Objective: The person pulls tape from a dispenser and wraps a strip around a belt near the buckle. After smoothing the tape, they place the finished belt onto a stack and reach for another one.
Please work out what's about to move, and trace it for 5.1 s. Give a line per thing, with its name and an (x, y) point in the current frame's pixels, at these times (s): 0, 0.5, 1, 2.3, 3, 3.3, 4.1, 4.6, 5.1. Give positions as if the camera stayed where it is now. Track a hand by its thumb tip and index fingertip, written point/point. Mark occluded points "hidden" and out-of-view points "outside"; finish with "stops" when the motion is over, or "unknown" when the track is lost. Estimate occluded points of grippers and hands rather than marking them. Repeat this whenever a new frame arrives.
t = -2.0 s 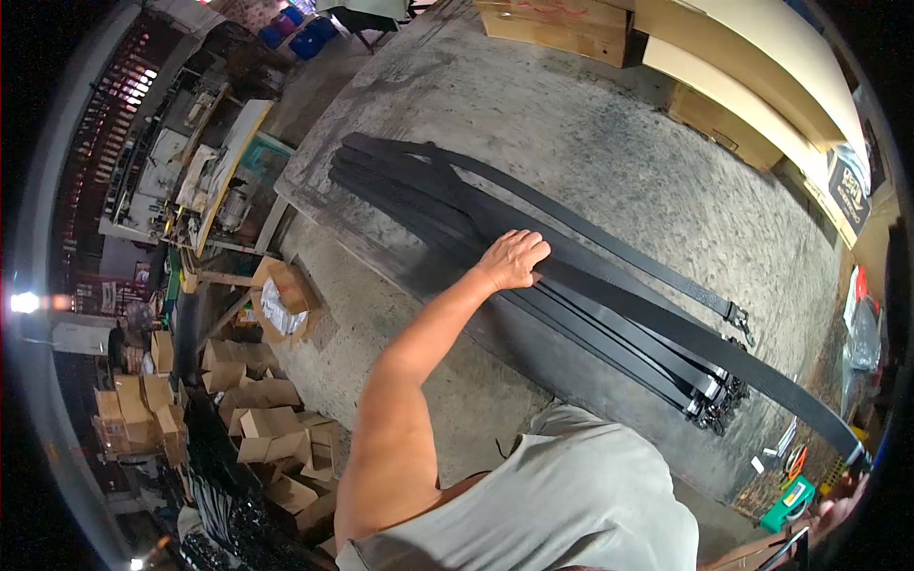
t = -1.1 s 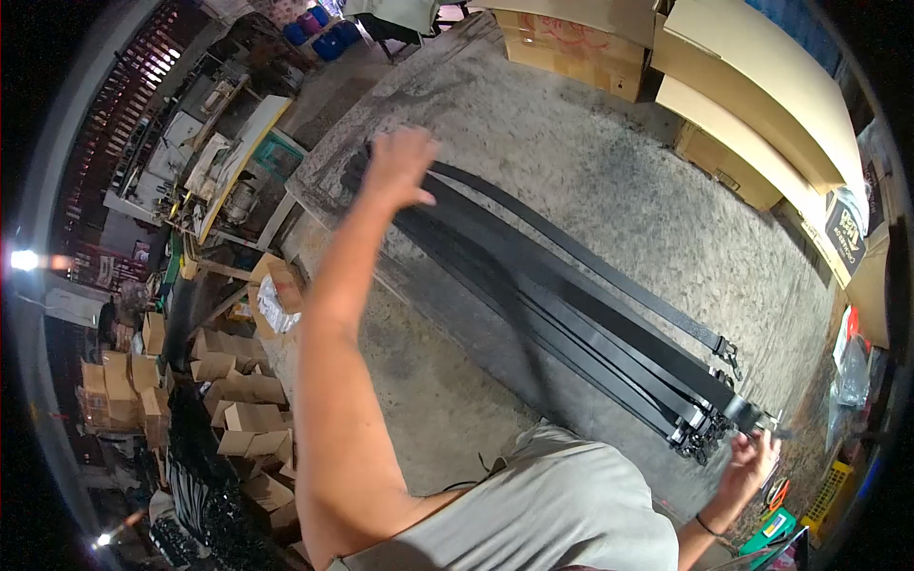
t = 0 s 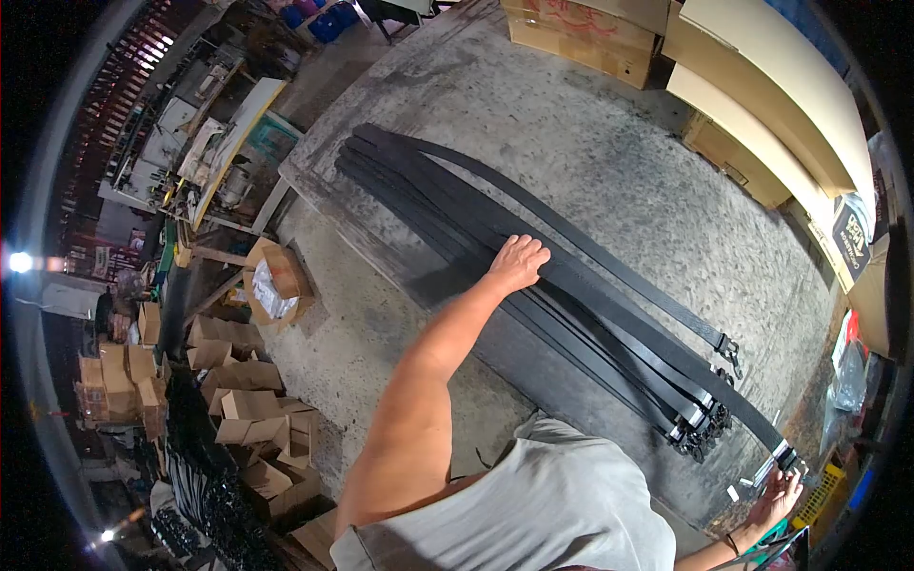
black belt with metal buckle: (560, 228) (560, 228) (560, 228) (577, 260) (588, 252) (617, 315) (572, 376) (608, 399) (608, 399)
black belt with buckle and white label: (578, 283) (585, 302) (607, 322) (595, 297) hidden hidden hidden hidden hidden
left hand: (533, 270)/(541, 259) (530, 272)/(532, 265) (466, 223)/(481, 205) (659, 313)/(665, 293) (616, 263)/(626, 247) (463, 178)/(480, 160) (380, 217)/(389, 192) (641, 354)/(644, 347) (736, 394)/(740, 391)
right hand: (796, 475)/(796, 474) (770, 479)/(773, 473) (730, 427)/(728, 434) (740, 371)/(749, 364) (750, 366)/(761, 344) (756, 433)/(770, 409) (678, 495)/(697, 480) (632, 485)/(643, 472) (594, 537)/(595, 520)

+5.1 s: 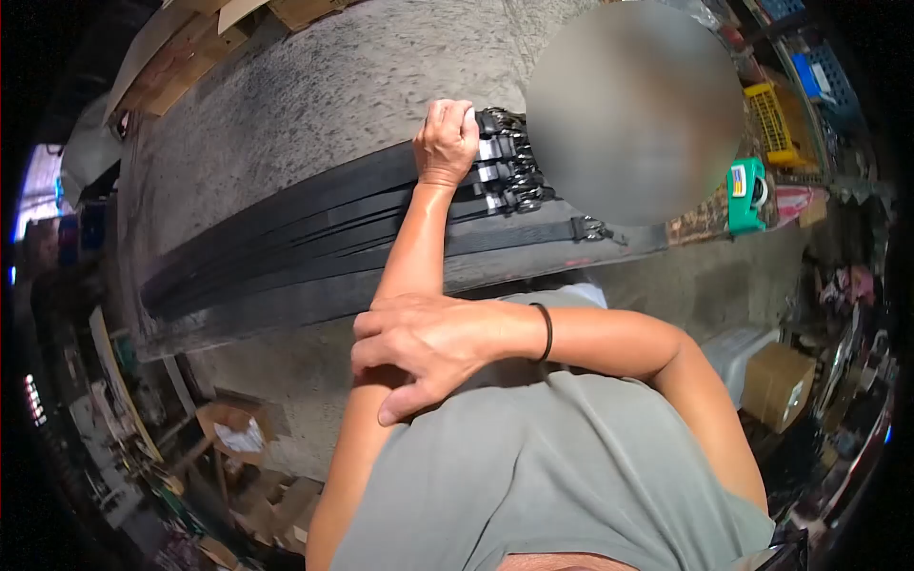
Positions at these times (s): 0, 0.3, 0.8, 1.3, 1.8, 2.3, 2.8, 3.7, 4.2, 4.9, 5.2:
black belt with metal buckle: (368, 261) (368, 261) (368, 261) (368, 261) (368, 261) (368, 261) (368, 261) (368, 261) (376, 230) (361, 249) (334, 262)
white paper label strip: (656, 167) (656, 167) (656, 167) (656, 167) (656, 167) (656, 167) (656, 167) (651, 167) (645, 168) (661, 185) (662, 189)
white paper label strip: (655, 188) (655, 188) (655, 188) (655, 188) (655, 188) (655, 187) (672, 173) (681, 154) stops
left hand: (470, 112)/(470, 106) (540, 133)/(542, 125) (649, 410)/(660, 368) (561, 530)/(533, 544) (605, 477)/(618, 418) (528, 293)/(527, 294) (552, 292)/(543, 287) (562, 287)/(555, 281) (547, 247)/(541, 228) (566, 219)/(561, 213) (551, 220)/(547, 207)
right hand: (397, 390)/(377, 373) (522, 372)/(512, 356) (608, 319)/(606, 304) (647, 297)/(649, 287) (691, 232)/(691, 225) (664, 192)/(669, 187) (679, 177)/(680, 167) (654, 174)/(654, 161) (650, 173)/(652, 166) (671, 183)/(672, 181) (645, 192)/(667, 167)

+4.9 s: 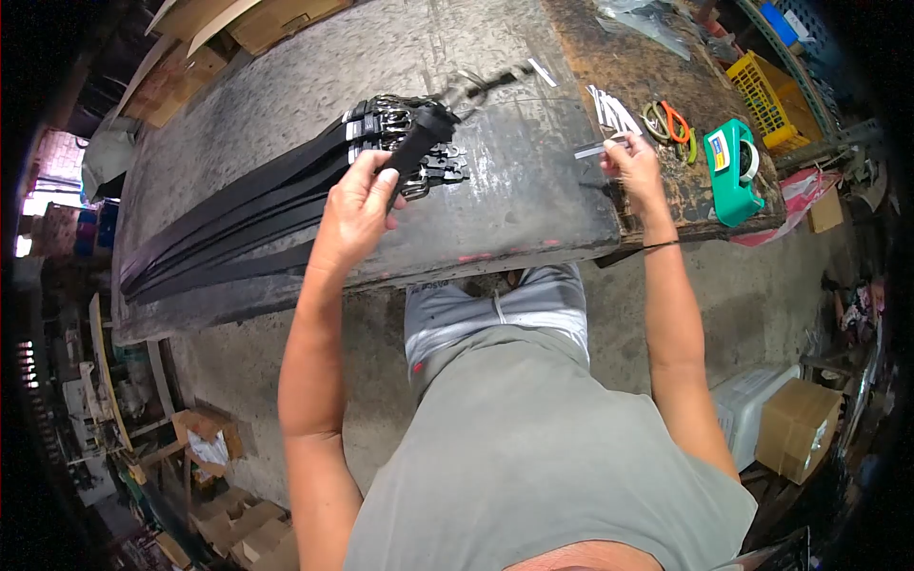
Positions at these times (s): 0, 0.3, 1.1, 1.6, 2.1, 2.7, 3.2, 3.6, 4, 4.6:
black belt with metal buckle: (293, 258) (262, 267) (332, 263) (339, 320) (340, 319) (342, 316) stops
white paper label strip: (591, 150) (590, 153) (588, 164) (595, 157) (569, 191) (463, 281) stops
left hand: (393, 172)/(396, 169) (339, 161)/(350, 153) (443, 251)/(447, 236) (471, 293)/(477, 294) (468, 285)/(474, 281) (474, 292)/(470, 282) (468, 287)/(462, 282) (458, 282)/(462, 282) stops
right hand: (604, 144)/(607, 143) (568, 161)/(591, 122) (591, 173)/(589, 165) (610, 166)/(618, 157) (580, 200)/(575, 197) (485, 275)/(490, 271) (477, 275)/(486, 266) (481, 277)/(488, 268) (486, 281)/(486, 279) (487, 277)/(486, 277)

